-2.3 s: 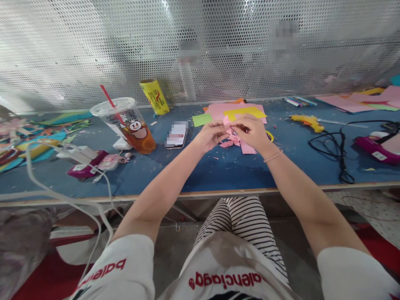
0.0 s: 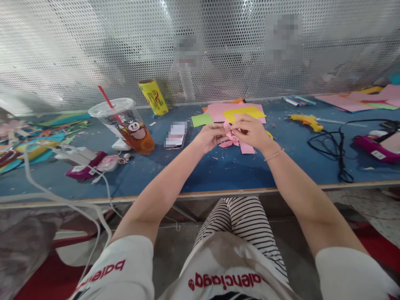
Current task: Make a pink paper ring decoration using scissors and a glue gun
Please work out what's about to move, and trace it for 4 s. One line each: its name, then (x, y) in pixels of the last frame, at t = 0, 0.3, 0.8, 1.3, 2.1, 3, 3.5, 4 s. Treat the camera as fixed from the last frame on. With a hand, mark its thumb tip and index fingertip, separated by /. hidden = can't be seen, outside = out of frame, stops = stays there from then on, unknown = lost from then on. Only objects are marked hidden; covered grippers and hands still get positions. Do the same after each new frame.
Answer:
right hand: (234, 130)/(229, 132) (235, 132)/(230, 134) (234, 136)/(226, 133) (232, 129)/(226, 131) (226, 127)/(233, 132) (227, 134)/(235, 137) (233, 131)/(236, 137) (233, 124)/(235, 123)

